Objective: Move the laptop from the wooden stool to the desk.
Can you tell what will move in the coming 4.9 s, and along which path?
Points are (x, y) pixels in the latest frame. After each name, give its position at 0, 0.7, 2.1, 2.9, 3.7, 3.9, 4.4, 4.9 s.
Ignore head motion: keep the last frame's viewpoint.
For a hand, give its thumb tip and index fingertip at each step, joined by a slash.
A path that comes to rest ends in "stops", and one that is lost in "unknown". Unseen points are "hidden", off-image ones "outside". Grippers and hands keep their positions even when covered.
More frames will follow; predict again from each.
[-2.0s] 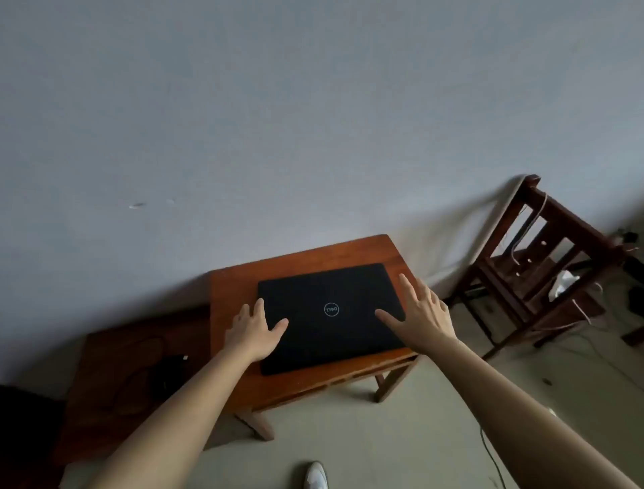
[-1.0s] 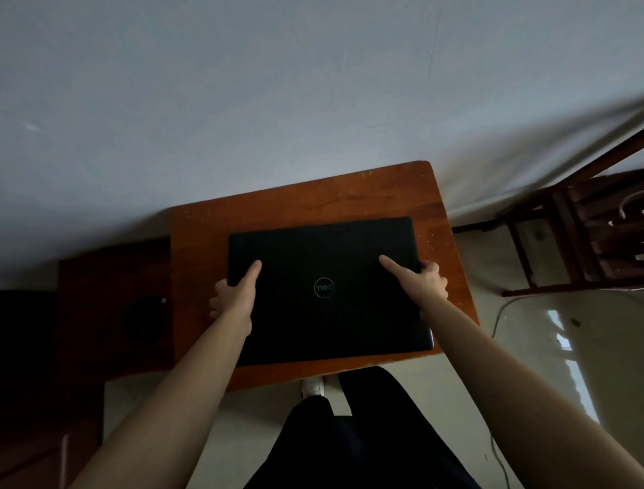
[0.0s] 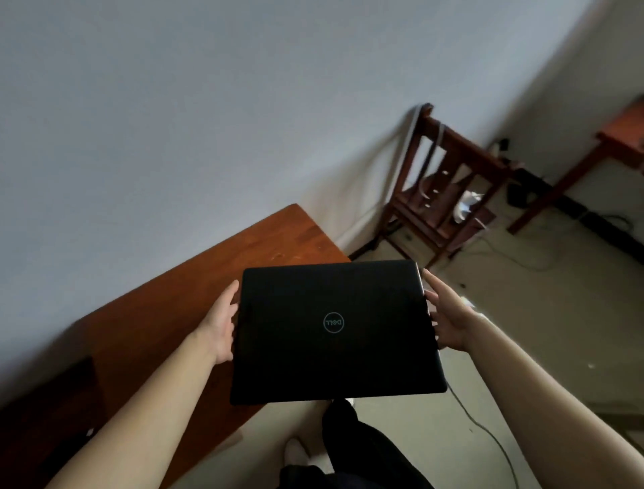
black Dell laptop: (335, 329) (587, 344) outside outside outside outside stops
left hand: (243, 278)/(244, 305) (527, 241)/(496, 260) outside outside outside outside outside outside
right hand: (418, 268)/(403, 292) outside outside outside outside outside outside outside

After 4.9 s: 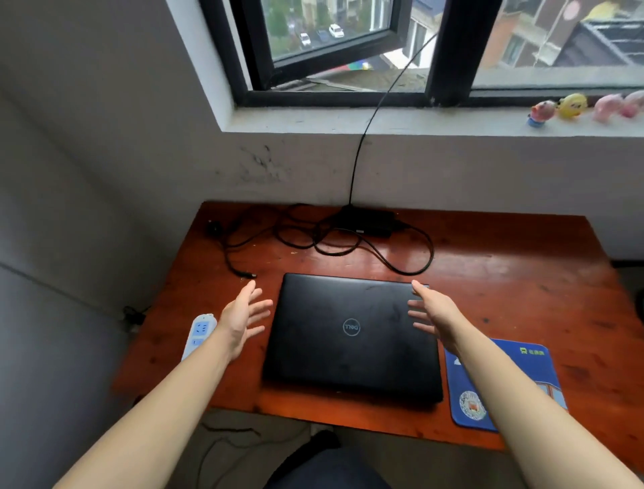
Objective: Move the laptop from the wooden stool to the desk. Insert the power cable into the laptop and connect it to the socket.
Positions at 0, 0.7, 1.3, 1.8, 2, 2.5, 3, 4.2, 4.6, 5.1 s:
left hand: (254, 284)/(263, 291) (239, 302)/(228, 275) (245, 278)/(253, 275) (265, 288)/(271, 283) (264, 289)/(271, 284) (265, 285)/(273, 281) (267, 284)/(274, 280) (269, 283)/(277, 278) (272, 281)/(279, 278) (249, 280)/(255, 271)
right hand: (412, 283)/(410, 293) (313, 301)/(327, 283) (283, 345)/(309, 287) (281, 344)/(308, 288) (281, 344)/(307, 288) (281, 345)/(307, 287) (280, 344)/(308, 288) (280, 344)/(308, 288) (281, 345)/(309, 288) (277, 334)/(292, 280)

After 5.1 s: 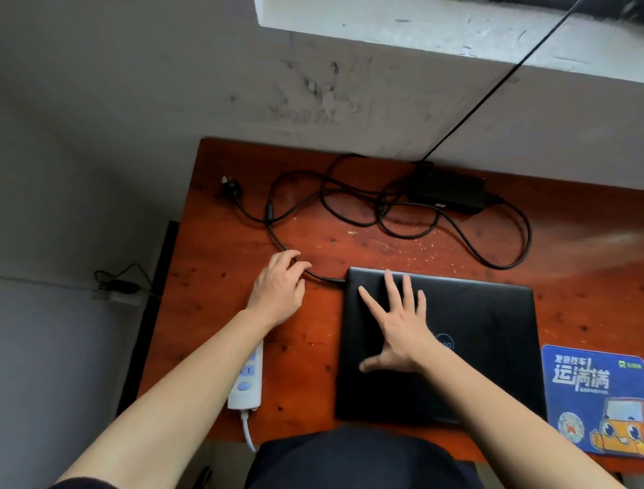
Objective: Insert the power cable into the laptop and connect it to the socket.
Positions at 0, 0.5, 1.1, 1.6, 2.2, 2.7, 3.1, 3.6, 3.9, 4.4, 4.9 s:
black laptop power cable with adapter: (377, 203) (377, 203) (375, 207) (372, 223) (379, 228) (379, 235) (381, 241) (386, 242) (397, 242) (416, 244) (421, 243)
white and blue power strip: (249, 371) (249, 371) (249, 371) (249, 371) (244, 361) (232, 339) (244, 329) (249, 328) (256, 328) (274, 337) (294, 331)
left hand: (301, 280)/(307, 265) (242, 234)/(249, 203) (233, 273)/(232, 258) (251, 323)/(255, 295) (261, 383)/(228, 361) (249, 359)/(214, 319) (257, 349)/(229, 312) (261, 353)/(235, 313) (271, 348)/(237, 318) (284, 358)/(254, 342) (293, 362)/(276, 344)
right hand: (356, 362)/(364, 283) (330, 305)/(331, 265) (331, 295)/(338, 257) (279, 324)/(279, 305) (298, 329)/(311, 351) (289, 348)/(288, 345) (284, 333)/(276, 338) (284, 337)/(278, 315) (300, 342)/(294, 316) (318, 351)/(316, 332) (322, 334)/(335, 332)

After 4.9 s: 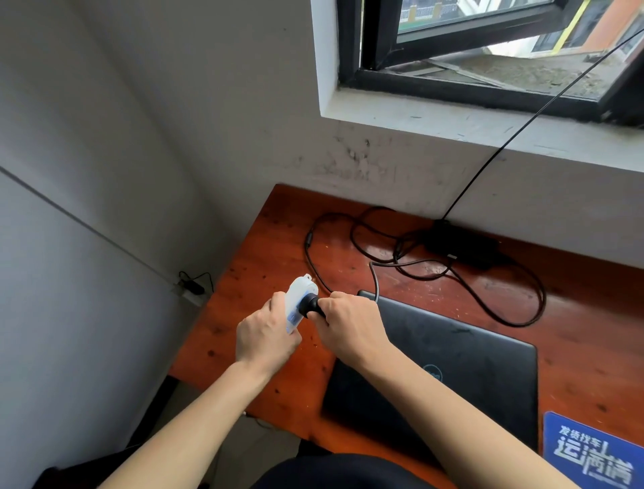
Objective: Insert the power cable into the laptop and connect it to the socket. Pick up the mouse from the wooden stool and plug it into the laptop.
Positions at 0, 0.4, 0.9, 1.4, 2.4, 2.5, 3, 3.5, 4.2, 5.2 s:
black laptop power cable with adapter: (396, 256) (396, 255) (400, 256) (383, 259) (383, 259) (383, 259) (383, 259) hidden hidden hidden
white and blue power strip: (296, 308) (290, 302) (300, 297) (294, 303) (281, 320) (284, 326) (284, 326) hidden hidden hidden
left hand: (291, 334)/(281, 311) (288, 325)/(275, 305) (297, 318)/(285, 298) (300, 313)/(286, 301) (284, 316)/(269, 302) (278, 318)/(263, 305) outside unknown
right hand: (311, 304)/(323, 311) (308, 299)/(317, 300) (318, 296)/(329, 299) (337, 321)/(347, 283) (354, 338)/(370, 307) (358, 331)/(373, 301) (209, 406)/(205, 351) unknown

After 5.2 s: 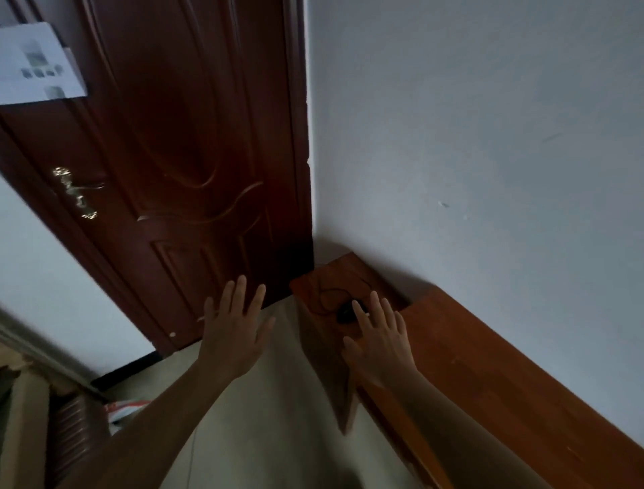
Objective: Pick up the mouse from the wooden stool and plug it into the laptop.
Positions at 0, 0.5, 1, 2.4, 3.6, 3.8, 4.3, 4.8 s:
black wired mouse: (349, 312) (349, 312) (349, 312) (348, 324) (350, 269) (357, 248) outside hidden
left hand: (272, 316)/(259, 293) (299, 226)/(297, 211) (326, 226)/(335, 219) (361, 297)/(373, 295) (352, 219)/(359, 219) (364, 187)/(373, 186) (483, 267)/(504, 267) outside
right hand: (343, 334)/(356, 298) (347, 256)/(363, 238) (358, 266)/(382, 260) (341, 314)/(358, 332) (342, 258)/(357, 278) (351, 243)/(367, 261) outside unknown

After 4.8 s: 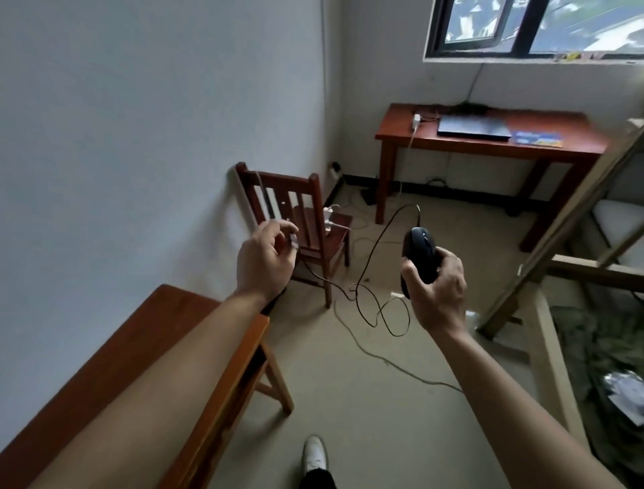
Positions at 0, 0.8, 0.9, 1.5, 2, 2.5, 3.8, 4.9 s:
black wired mouse: (419, 260) (528, 104) (542, 83) (570, 36) (585, 13) (600, 2) (541, 108) (525, 108)
left hand: (292, 237)/(296, 233) (447, 101)/(455, 98) (463, 83)/(471, 78) (502, 44)/(507, 39) (530, 23)/(534, 18) (546, 6)/(547, 3) (490, 119)/(491, 119) (434, 110)/(434, 108)
right hand: (406, 260)/(424, 250) (520, 107)/(534, 114) (533, 87)/(546, 94) (566, 40)/(577, 44) (582, 17)/(595, 20) (593, 7)/(604, 10) (526, 131)/(544, 130) (456, 120)/(459, 118)

